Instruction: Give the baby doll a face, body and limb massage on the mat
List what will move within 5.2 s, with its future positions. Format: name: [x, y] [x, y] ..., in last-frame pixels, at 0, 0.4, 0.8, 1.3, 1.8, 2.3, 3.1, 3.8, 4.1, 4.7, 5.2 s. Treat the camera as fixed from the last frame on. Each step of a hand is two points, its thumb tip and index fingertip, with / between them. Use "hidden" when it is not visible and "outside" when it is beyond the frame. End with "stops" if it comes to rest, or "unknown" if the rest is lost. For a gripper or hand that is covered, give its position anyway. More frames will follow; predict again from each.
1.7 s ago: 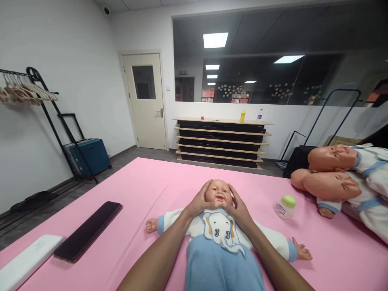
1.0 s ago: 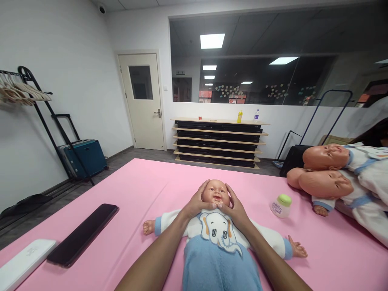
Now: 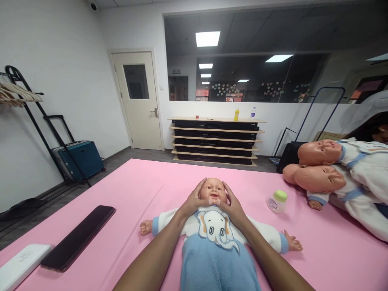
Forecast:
left hand: [212, 203]/[206, 179] [213, 203]/[206, 179] [213, 202]/[207, 178] [213, 203]/[207, 179] [213, 203]/[207, 179] [211, 199]/[207, 179] [212, 202]/[207, 179] [200, 185]/[203, 178] [190, 186]/[188, 177] [96, 227]/[89, 211] [143, 208]/[139, 189]
right hand: [218, 201]/[224, 182] [217, 201]/[224, 182] [218, 201]/[224, 183] [217, 203]/[225, 182] [218, 203]/[225, 182] [219, 201]/[225, 182] [218, 202]/[225, 182] [224, 195]/[226, 182] [219, 199]/[225, 183] stops

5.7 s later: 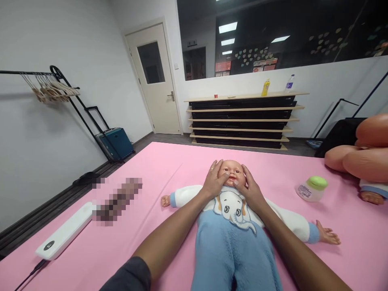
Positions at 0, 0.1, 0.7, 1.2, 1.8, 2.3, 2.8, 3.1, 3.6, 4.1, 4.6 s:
baby doll in blue and white elephant romper: [233, 217] [232, 216] [231, 218] [230, 206] [231, 195] [230, 197] [231, 199] [230, 203] [231, 208] stops
left hand: [228, 172]/[223, 159] [229, 176]/[224, 161] [228, 182]/[223, 161] stops

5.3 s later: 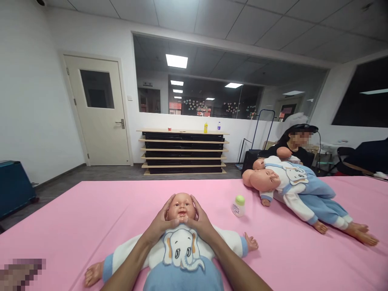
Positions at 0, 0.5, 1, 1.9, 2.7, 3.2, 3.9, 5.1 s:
left hand: [179, 219]/[175, 195] [179, 219]/[175, 194] [178, 219]/[176, 195] [177, 218]/[176, 195] [182, 216]/[176, 195] [180, 218]/[176, 195] [181, 218]/[176, 195] [170, 215]/[171, 204]
right hand: [186, 220]/[193, 196] [185, 221]/[192, 196] [187, 217]/[192, 196] [188, 216]/[192, 195] [185, 222]/[194, 195] [186, 218]/[192, 195] [186, 220]/[192, 195] [195, 213]/[194, 202]

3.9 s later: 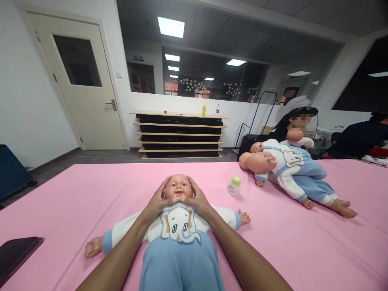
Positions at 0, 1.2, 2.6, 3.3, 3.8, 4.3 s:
baby doll in blue and white elephant romper: [179, 233] [179, 234] [183, 247] [183, 240] [179, 229] [185, 233]
left hand: [177, 198]/[173, 176] [166, 195]/[167, 185] [143, 194]/[141, 198] [172, 198]/[166, 202] unknown
right hand: [183, 199]/[189, 177] [191, 193]/[191, 183] [221, 197]/[218, 194] [197, 220]/[195, 211] [248, 210]/[242, 213] [226, 187]/[225, 195]

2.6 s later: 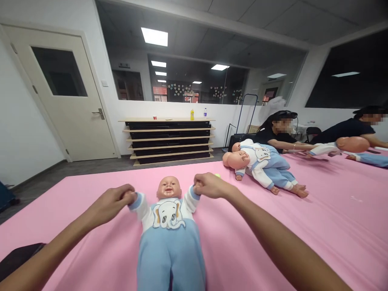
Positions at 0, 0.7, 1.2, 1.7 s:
baby doll in blue and white elephant romper: [169, 229] [170, 225] [169, 221] [172, 220]
left hand: [136, 193]/[135, 197] [161, 195]/[156, 199] unknown
right hand: [198, 189]/[197, 188] [180, 209]/[179, 202] [224, 199]/[221, 202] [203, 182]/[204, 188]

